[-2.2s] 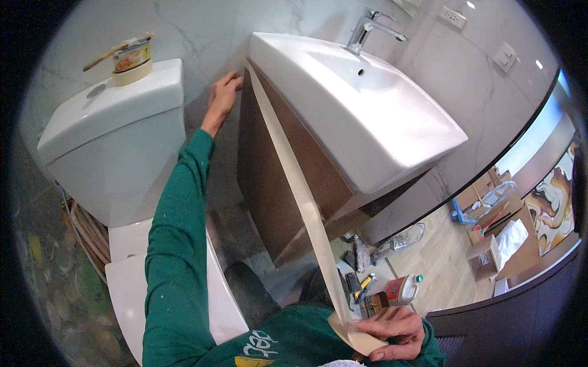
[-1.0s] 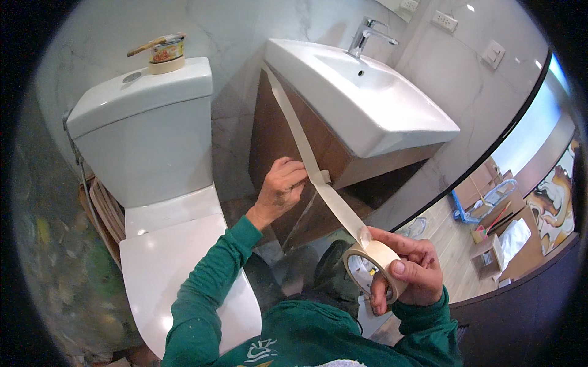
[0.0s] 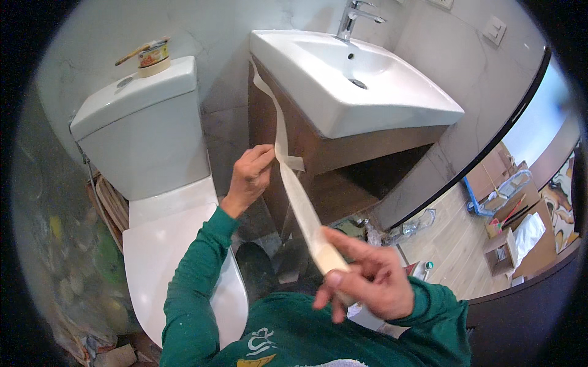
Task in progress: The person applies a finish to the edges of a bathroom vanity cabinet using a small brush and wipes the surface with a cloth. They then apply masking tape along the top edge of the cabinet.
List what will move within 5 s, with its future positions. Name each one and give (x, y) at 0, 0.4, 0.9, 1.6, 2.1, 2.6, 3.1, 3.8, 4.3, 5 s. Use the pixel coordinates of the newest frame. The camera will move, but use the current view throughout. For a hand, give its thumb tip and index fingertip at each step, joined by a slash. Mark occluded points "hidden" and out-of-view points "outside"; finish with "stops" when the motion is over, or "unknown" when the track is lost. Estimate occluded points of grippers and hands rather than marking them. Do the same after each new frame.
roll of beige masking tape: (333, 268) (302, 271) (283, 263) (256, 238) (252, 242) (247, 243) (237, 227) (220, 215) (219, 227) (227, 248)
left hand: (271, 161)/(277, 149) (245, 171)/(248, 160) (267, 195)/(273, 201) (254, 201)/(247, 188) (256, 206)/(248, 190) (248, 197)/(239, 182) (234, 172)/(224, 159) (190, 148)/(186, 133) (190, 168)/(186, 153) (212, 192)/(208, 175)
right hand: (329, 275)/(318, 230) (299, 283)/(294, 235) (278, 283)/(291, 225) (287, 188)/(278, 186) (289, 170)/(277, 168) (288, 171)/(280, 170) (284, 171)/(275, 170) (279, 173)/(273, 174) (273, 185)/(267, 189) (266, 253)/(265, 236)

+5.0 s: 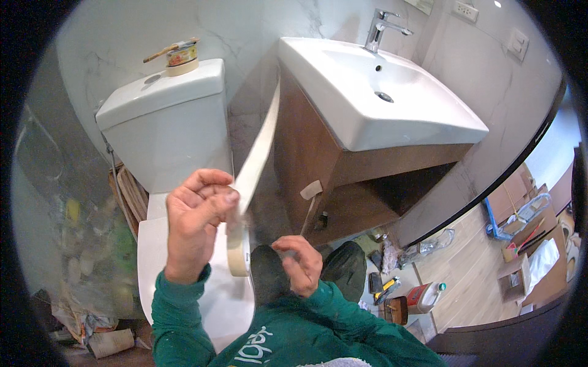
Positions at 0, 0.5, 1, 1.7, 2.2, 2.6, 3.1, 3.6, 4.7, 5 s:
roll of beige masking tape: (239, 250) (301, 260) (361, 268) (388, 275) (389, 298) (380, 297) (389, 300) (393, 299) stops
left hand: (229, 194)/(227, 178) (286, 200)/(287, 179) (303, 202)/(301, 166) (271, 97)/(277, 101) (290, 74)/(295, 81) (284, 73)/(288, 79) (290, 75)/(293, 79) stops
right hand: (278, 259)/(280, 242) (298, 283)/(308, 263) (344, 299)/(367, 267) (356, 314)/(383, 283) (359, 328)/(381, 309) (356, 324)/(376, 289) (359, 325)/(386, 294) (370, 324)/(389, 296) (365, 322)/(388, 289) (366, 318)/(393, 289)

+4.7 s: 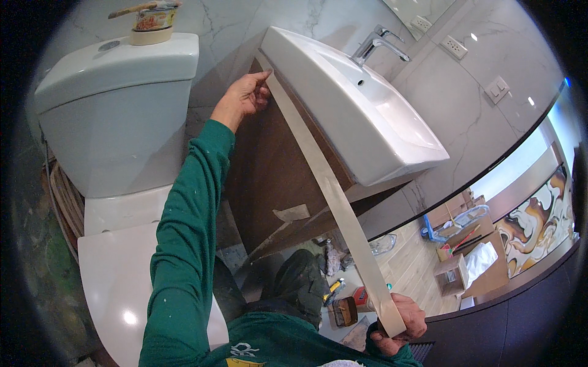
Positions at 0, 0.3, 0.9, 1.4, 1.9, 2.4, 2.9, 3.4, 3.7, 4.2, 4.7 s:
roll of beige masking tape: (389, 317) (389, 316) (388, 316) (382, 315) (379, 316) (377, 316) (370, 315) (384, 324) (386, 321) (388, 320) (383, 325)
left hand: (268, 70)/(268, 76) (270, 69)/(266, 77) (268, 70)/(270, 78) (266, 69)/(263, 62) (258, 55)/(257, 52) (256, 50)/(256, 56) (255, 90)/(258, 92) (300, 140)/(293, 105) (300, 147)/(295, 109) (303, 154)/(297, 111) (300, 153)/(295, 108)
right hand: (368, 341)/(381, 310) (367, 337)/(384, 308) (370, 338)/(383, 314) (368, 333)/(374, 315) (362, 333)/(371, 314) (361, 334)/(369, 315) (351, 338)/(361, 323) (364, 344)/(374, 321) (365, 341)/(380, 314) (368, 340)/(380, 315) (364, 343)/(372, 326)

